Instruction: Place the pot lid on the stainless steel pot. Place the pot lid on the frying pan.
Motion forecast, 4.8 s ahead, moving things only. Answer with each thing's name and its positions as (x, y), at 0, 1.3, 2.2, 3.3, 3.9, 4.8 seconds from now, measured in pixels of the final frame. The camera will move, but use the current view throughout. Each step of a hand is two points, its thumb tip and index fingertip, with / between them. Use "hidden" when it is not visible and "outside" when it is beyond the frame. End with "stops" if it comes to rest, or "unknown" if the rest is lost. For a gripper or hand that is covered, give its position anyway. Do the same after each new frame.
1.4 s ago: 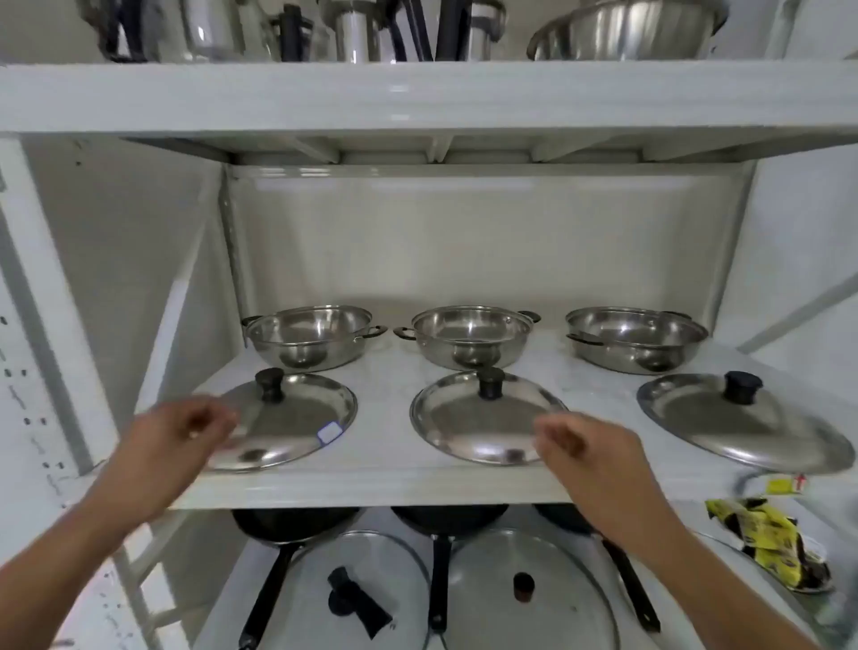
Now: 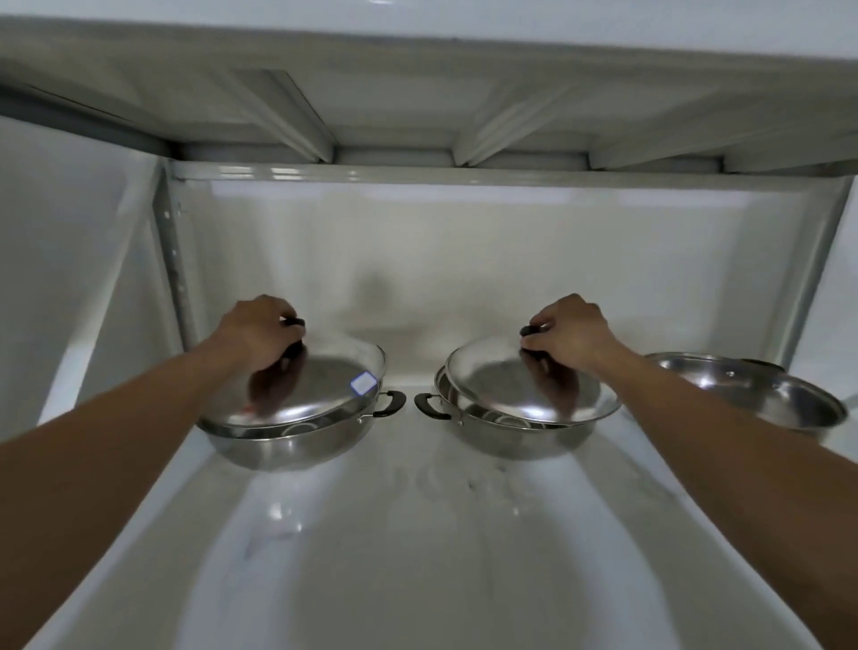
steel lid with black knob: (531, 381) (523, 389) (513, 384) stops
steel lid with black knob: hidden hidden outside (746, 387) (735, 389) (797, 536)
left hand: (301, 326)/(296, 320) (309, 345)/(298, 342) (682, 410)/(691, 422) (683, 414)/(699, 421) (690, 402)/(694, 425) outside
right hand: (521, 341)/(530, 326) (517, 354)/(528, 337) outside (741, 359)/(749, 361) (733, 364)/(736, 348) outside

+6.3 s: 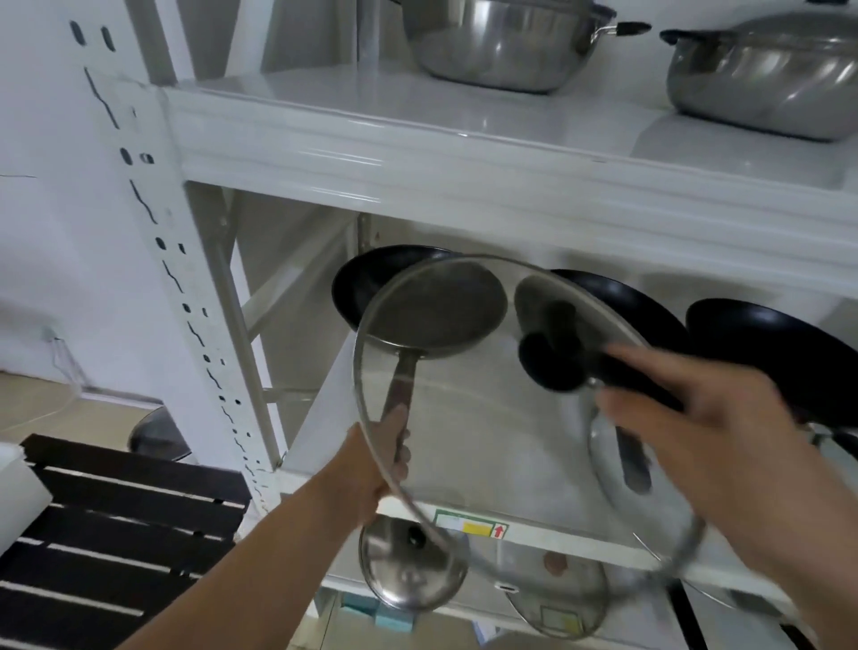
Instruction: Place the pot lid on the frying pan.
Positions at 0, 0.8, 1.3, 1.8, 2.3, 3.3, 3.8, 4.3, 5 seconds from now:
glass lid with black stand handle: (526, 422) (423, 296) (414, 300) (427, 295) (427, 296) (415, 289) stops
glass lid with brown knob: (643, 489) (643, 489) (643, 489) (643, 489) (643, 489) (675, 499) (800, 534) (632, 339) (598, 329)
left hand: (405, 409)/(411, 437) (403, 412)/(415, 434) (396, 416)/(395, 461) (407, 411)/(401, 450) (404, 405)/(415, 434) (644, 453)/(656, 475) stops
right hand: (588, 403)/(567, 377) (426, 272)/(437, 269) (414, 280)/(425, 277) (431, 273)/(438, 272) (433, 248)/(454, 264) (711, 464)/(724, 457) outside (647, 307)/(655, 312) (604, 297)/(614, 299)

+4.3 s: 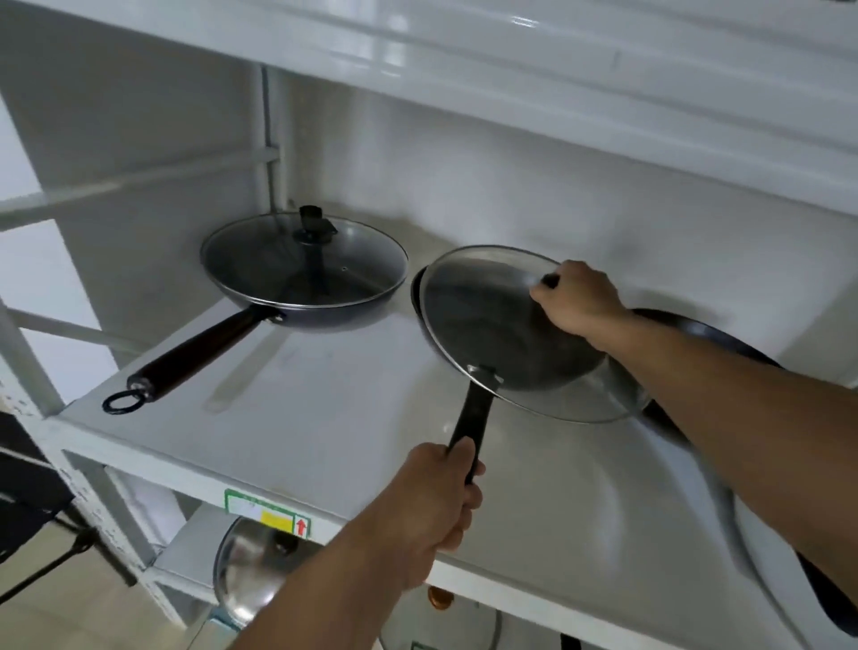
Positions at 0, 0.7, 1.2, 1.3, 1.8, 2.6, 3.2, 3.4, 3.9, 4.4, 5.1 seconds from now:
glass lid with brown knob: (534, 332) (506, 323) stops
glass lid with brown knob: outside outside outside outside outside outside outside (808, 414) (714, 380) (715, 385) (687, 363)
left hand: (466, 441)/(485, 474) (470, 445)/(488, 478) (471, 441)/(491, 473) (472, 441)/(491, 477) outside (826, 554)/(846, 593) (831, 561)/(855, 599) (833, 563)/outside (829, 559)/(841, 590) (828, 556)/(833, 587) outside
right hand: (533, 285)/(548, 296) (508, 283)/(524, 288) (518, 285)/(532, 287) (541, 293)/(545, 288) outside outside outside (816, 365)/(825, 377) (715, 341)/(727, 346) (714, 345)/(727, 349) (837, 587)/(802, 543)

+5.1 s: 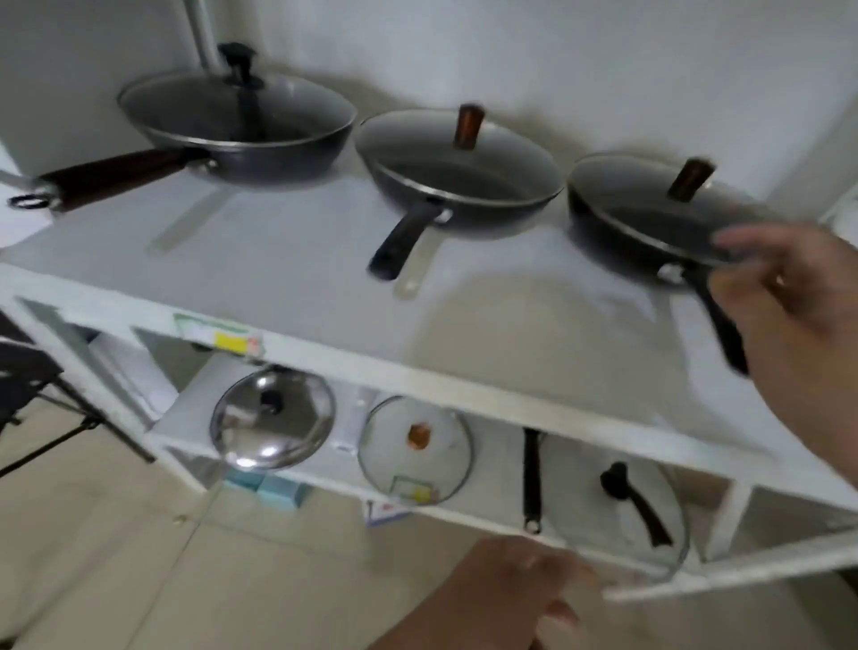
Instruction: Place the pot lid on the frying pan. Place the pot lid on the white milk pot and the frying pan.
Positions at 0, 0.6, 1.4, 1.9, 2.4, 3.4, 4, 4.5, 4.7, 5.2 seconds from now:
steel lid with black knob: (272, 418) (272, 418) (281, 421) (241, 437) (266, 307) (285, 305) (292, 303) (287, 285) stops
glass lid with crown knob: (416, 450) (416, 450) (406, 457) (416, 477) (388, 346) (386, 336) (387, 334) (395, 337) stops
left hand: (569, 538)/(581, 569) (208, 455)/(213, 462) (286, 402)/(284, 386) (248, 420)/(247, 409) (261, 295)/(251, 289) (280, 297)/(267, 289) (281, 298)/(269, 293) (272, 278)/(267, 285) (340, 413)/(351, 411) (543, 486)/(550, 505)
right hand: (724, 270)/(700, 243) (347, 468)/(346, 468) (404, 439)/(411, 427) (412, 459)/(420, 454) (384, 322)/(404, 312) (385, 316)/(404, 309) (384, 315)/(405, 310) (457, 350)/(473, 333) (584, 438)/(579, 436) (626, 483)/(632, 500)

